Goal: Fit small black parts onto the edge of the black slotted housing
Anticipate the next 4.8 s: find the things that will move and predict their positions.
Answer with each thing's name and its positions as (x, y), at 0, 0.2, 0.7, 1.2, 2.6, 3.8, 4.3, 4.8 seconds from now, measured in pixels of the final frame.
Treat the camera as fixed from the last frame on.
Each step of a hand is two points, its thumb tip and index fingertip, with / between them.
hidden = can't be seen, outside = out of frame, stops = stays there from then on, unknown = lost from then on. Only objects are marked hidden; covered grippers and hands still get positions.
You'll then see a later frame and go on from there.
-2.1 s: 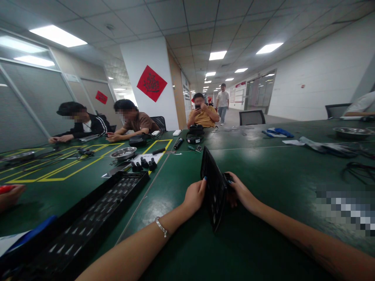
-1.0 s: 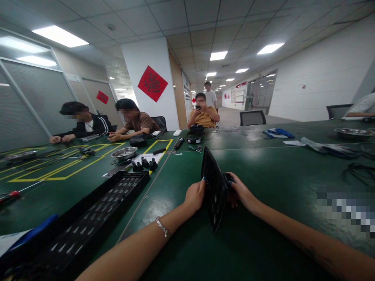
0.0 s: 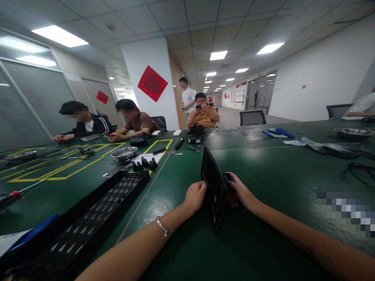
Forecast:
black slotted housing: (213, 188) (213, 188) (213, 188) (214, 188) (213, 188) (203, 195) (194, 197) (189, 197)
small black bracket: (229, 182) (228, 182) (228, 181) (229, 182) (228, 181) (224, 181) (210, 178) (199, 177)
right hand: (228, 181)/(224, 175) (229, 181)/(224, 175) (228, 181)/(223, 175) (229, 180)/(224, 175) (227, 184)/(226, 174) (218, 187)/(221, 168) (205, 186)/(209, 167) (196, 187)/(197, 164)

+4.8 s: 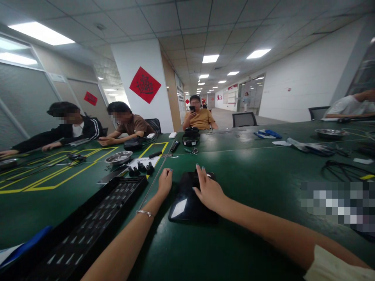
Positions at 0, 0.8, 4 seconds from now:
black slotted housing: (189, 199) (192, 188) hidden
right hand: (195, 189)/(195, 167) (178, 217)/(170, 208) (296, 143)/(297, 142)

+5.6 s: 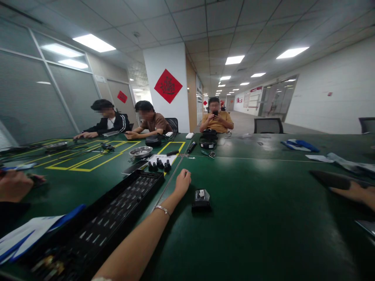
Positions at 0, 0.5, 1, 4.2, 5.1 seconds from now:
black slotted housing: hidden (339, 185) (314, 169) (247, 226) (247, 226)
left hand: (189, 173)/(189, 177) (191, 173)/(191, 177) (191, 173)/(191, 177) (197, 178)/(196, 182) (195, 173)/(194, 177)

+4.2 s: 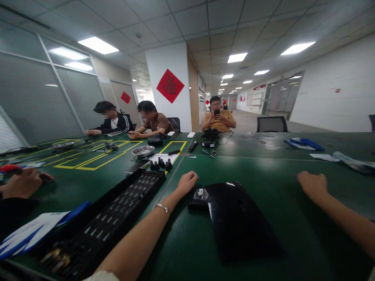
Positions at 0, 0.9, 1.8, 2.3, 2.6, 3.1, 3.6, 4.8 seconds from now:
black slotted housing: (240, 219) (240, 219) (240, 219) (240, 219) (240, 219) (240, 219) (240, 219) (240, 207)
small black bracket: (199, 200) (199, 200) (198, 189) (249, 189) (244, 191) (239, 194) (239, 195) (249, 193)
left hand: (197, 177)/(196, 180) (194, 172)/(194, 176) (186, 166)/(190, 174) (181, 165)/(190, 176) (183, 166)/(191, 177) (206, 186)/(201, 194) (199, 235)/(182, 247) (206, 177)/(208, 184)
right hand: (305, 179)/(301, 183) (185, 248)/(187, 250) (201, 186)/(197, 183) (248, 180)/(240, 177) (243, 186)/(235, 181) (229, 190)/(230, 189) (231, 190)/(230, 189) (252, 183)/(245, 180)

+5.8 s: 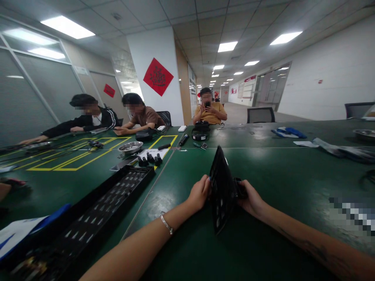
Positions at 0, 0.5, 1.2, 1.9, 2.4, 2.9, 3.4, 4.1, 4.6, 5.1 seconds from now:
black slotted housing: (222, 190) (220, 191) (213, 193) stops
small black bracket: (240, 190) (238, 192) (230, 194) stops

